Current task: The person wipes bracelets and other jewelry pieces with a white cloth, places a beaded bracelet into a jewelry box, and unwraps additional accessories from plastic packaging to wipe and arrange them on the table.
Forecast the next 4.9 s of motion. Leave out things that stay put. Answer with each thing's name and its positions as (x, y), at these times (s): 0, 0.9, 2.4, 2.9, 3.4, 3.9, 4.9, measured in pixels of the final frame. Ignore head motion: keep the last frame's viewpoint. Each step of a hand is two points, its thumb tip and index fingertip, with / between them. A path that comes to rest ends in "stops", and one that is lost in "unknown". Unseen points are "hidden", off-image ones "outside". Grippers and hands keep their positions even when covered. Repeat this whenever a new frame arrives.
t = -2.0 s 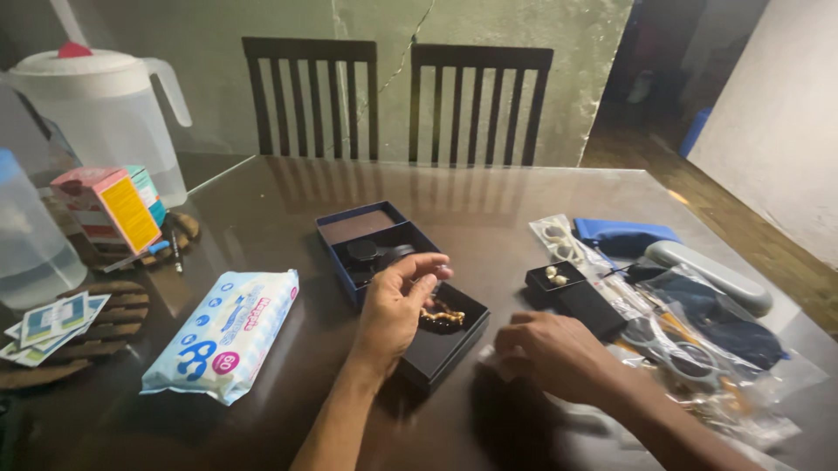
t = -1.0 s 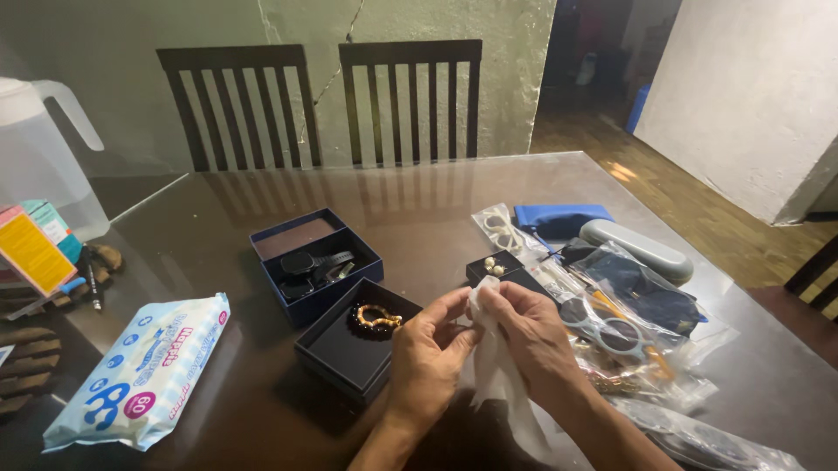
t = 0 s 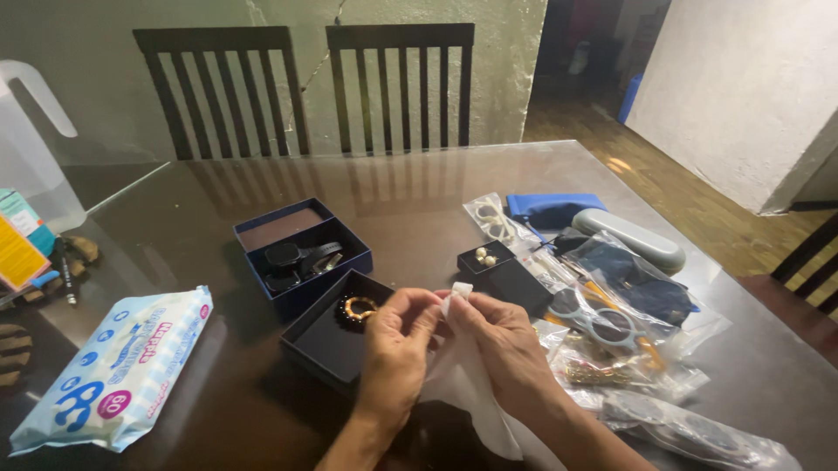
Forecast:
white wiping cloth: (465, 377) (454, 324) (452, 352) (429, 355) (442, 346) (440, 362) (447, 357)
thin silver beaded bracelet: (441, 321) (441, 340) (426, 336) (432, 315) (453, 316) (427, 332) (450, 320)
left hand: (440, 308)/(448, 306) (439, 310)/(441, 305) (427, 306)/(429, 298) (427, 305)/(426, 295) (448, 318)/(449, 323) (425, 299)/(433, 313) (444, 316)/(447, 325)
right hand: (459, 300)/(438, 301) (448, 315)/(434, 314) (445, 321)/(441, 327) (444, 322)/(431, 318) (458, 319)/(467, 322) (442, 346)/(451, 348) (456, 324)/(453, 322)

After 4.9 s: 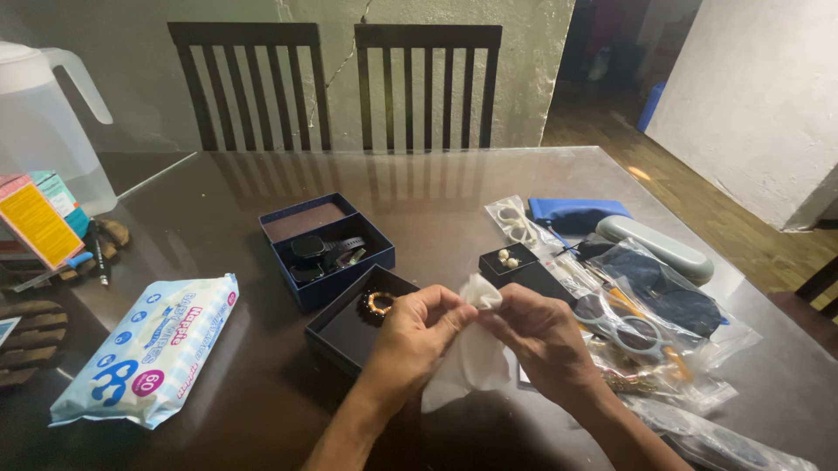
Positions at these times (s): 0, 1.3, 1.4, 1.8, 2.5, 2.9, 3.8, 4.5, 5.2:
white wiping cloth: (471, 351) (481, 349) (483, 351) (483, 343) (490, 361) (483, 349) (494, 339) (508, 342) (486, 345)
thin silver beaded bracelet: (477, 314) (477, 309) (477, 309) (470, 311) (477, 303) (470, 315) (488, 305) (484, 306) (457, 320)
left hand: (472, 309)/(474, 319) (478, 313)/(485, 326) (478, 306)/(485, 323) (453, 288)/(468, 307) (465, 297)/(486, 305) (469, 300)/(477, 323) (475, 305)/(493, 318) (457, 299)/(484, 310) (444, 286)/(463, 308)
right hand: (482, 318)/(478, 317) (491, 306)/(483, 314) (491, 306)/(483, 314) (494, 306)/(478, 313) (485, 303)/(467, 319) (490, 302)/(475, 312) (516, 287)/(492, 308) (516, 286)/(493, 308) (484, 318)/(472, 320)

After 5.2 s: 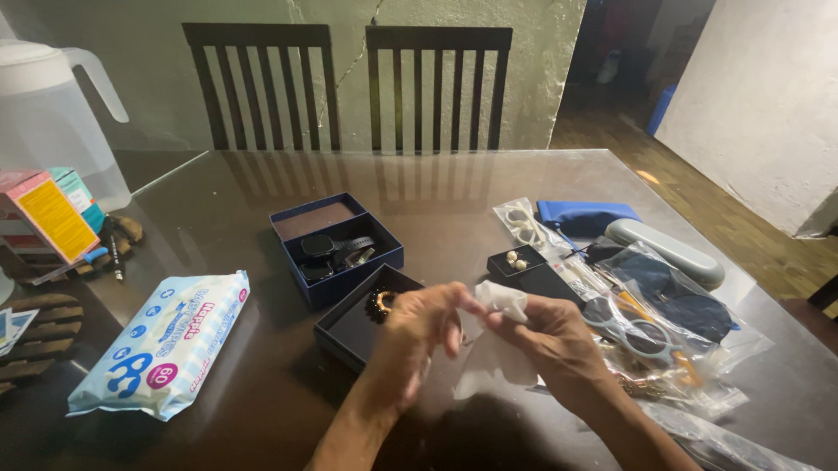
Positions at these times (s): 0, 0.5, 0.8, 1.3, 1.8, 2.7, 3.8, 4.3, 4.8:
white wiping cloth: (495, 347) (497, 348) (481, 354) (487, 355) (511, 321) (478, 362) (492, 355) stops
thin silver beaded bracelet: (467, 321) (475, 316) (462, 304) (467, 319) (461, 292) (408, 293) (394, 302) (394, 293) (397, 295)
left hand: (455, 287)/(474, 309) (472, 298)/(486, 311) (433, 282)/(450, 289) (458, 292)/(474, 299) (431, 281)/(448, 280) (414, 268)/(423, 277) (385, 288)/(378, 293) (385, 284)/(374, 288) (420, 282)/(411, 270)
right hand: (494, 320)/(481, 321) (493, 322)/(480, 311) (477, 335)/(467, 328) (482, 334)/(472, 327) (519, 300)/(501, 294) (475, 378)/(485, 343) (418, 295)/(419, 289) (417, 285)/(415, 285) (511, 293)/(506, 288)

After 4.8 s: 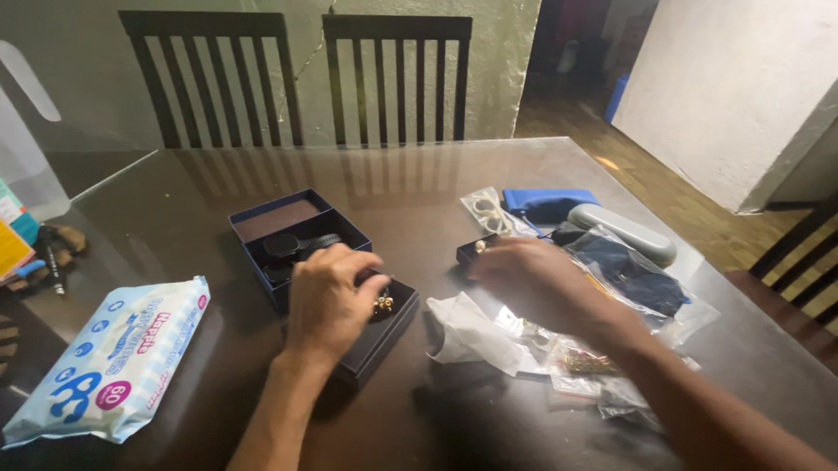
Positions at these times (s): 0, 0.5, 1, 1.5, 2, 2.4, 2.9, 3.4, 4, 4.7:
white wiping cloth: (471, 335) (485, 364) (481, 364) (481, 369) (449, 372) stops
small black box lid: (518, 279) (518, 279) (518, 279) (516, 281) (510, 313) stops
bagged gold brooch on white card: (526, 335) (526, 335) (526, 335) (526, 335) (526, 335) (561, 347) (555, 318) (507, 322) (524, 358) (521, 360)
bagged grey-white sunglasses: (635, 403) (635, 403) (635, 403) (635, 403) (635, 403) (635, 403) (635, 403) (635, 403) (721, 347) (777, 408)
left hand: (387, 277)/(378, 266) (484, 372)/(471, 364) (508, 388)/(501, 356) (502, 384)/(495, 360) (488, 364)/(486, 339) (482, 368)/(482, 345) (530, 354)/(505, 291) (484, 328)/(485, 321) (492, 359)/(501, 365) (532, 390)/(515, 359)
right hand: (478, 283)/(474, 278) (586, 370)/(567, 344) (544, 305)/(540, 264) (531, 310)/(524, 255) (565, 355)/(546, 308) (578, 362)/(563, 336) (592, 309)/(574, 329) (658, 407)/(630, 356) (706, 357)/(696, 339) (630, 371)/(616, 350)

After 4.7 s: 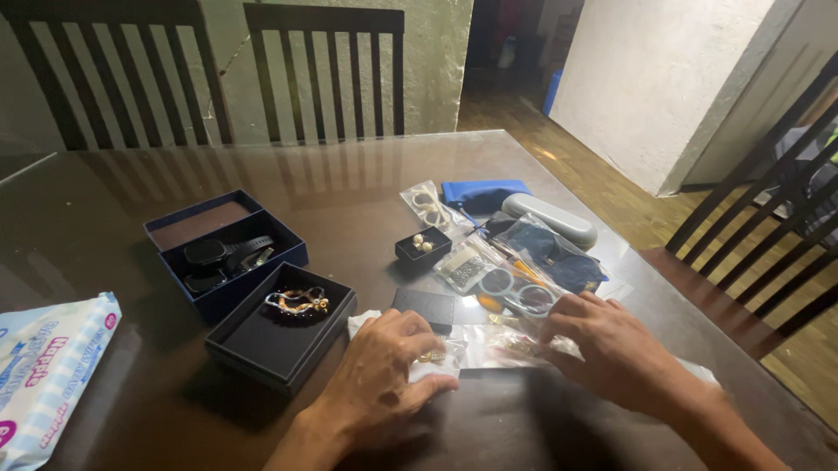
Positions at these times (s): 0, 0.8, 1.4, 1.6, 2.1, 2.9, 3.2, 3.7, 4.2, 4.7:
bagged gold brooch on white card: (440, 356) (433, 357) (433, 357) (433, 357) (433, 357) (433, 357) (423, 362) (458, 322) (432, 322) (380, 322)
small clear packet of gold and pink jewelry: (517, 348) (387, 300) (389, 297) (387, 296) (381, 292) (366, 294) (361, 286) stops
clear jewelry packets with white header: (504, 351) (508, 349) (519, 370) stops
bagged light blue sunglasses: (519, 290) (519, 290) (501, 249) (518, 245) (517, 301) (528, 327) stops
clear packet of silver jewelry: (463, 270) (463, 270) (463, 270) (454, 255) (445, 260) (457, 279) (446, 269) stops
left hand: (453, 385)/(438, 355) (384, 289)/(393, 288) (387, 291)/(394, 289) (384, 289)/(392, 287) (381, 285)/(388, 286) (369, 289)/(376, 282) (351, 282)/(365, 269) (335, 281)/(354, 276) (342, 290)/(355, 286) (361, 292)/(368, 269)
right hand: (547, 356)/(535, 337) (505, 396)/(496, 366) (515, 287)/(512, 254) (528, 265)/(526, 243) (532, 333)/(534, 302) (480, 301)/(467, 283) (452, 412)/(418, 348) (468, 366)/(445, 330) (380, 309)/(387, 308) (391, 313)/(400, 298)

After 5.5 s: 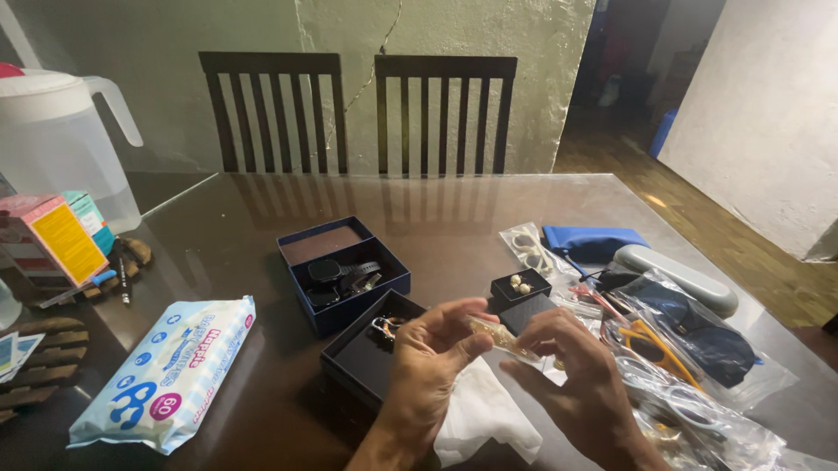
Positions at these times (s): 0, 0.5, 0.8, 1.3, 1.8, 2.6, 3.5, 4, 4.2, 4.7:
small clear packet of gold and pink jewelry: (501, 338) (495, 350) (495, 353) (491, 342) (516, 369) (516, 371) (505, 355) (495, 333) (502, 332) (516, 323)
left hand: (492, 337)/(490, 306) (479, 325)/(477, 313) (485, 326)/(483, 319) (488, 336)/(488, 327) (505, 360)/(503, 351) (501, 362)/(491, 360) (490, 340)/(492, 340) (478, 327)/(473, 334) (479, 324)/(470, 336) (491, 337)/(489, 330)
right hand: (511, 362)/(523, 344) (508, 368)/(502, 351) (511, 367)/(510, 354) (519, 361)/(512, 344) (510, 357)/(511, 353) (521, 354)/(507, 336) (520, 362)/(505, 344) (527, 369)/(524, 329) (535, 351)/(531, 332) (559, 329)/(559, 321)

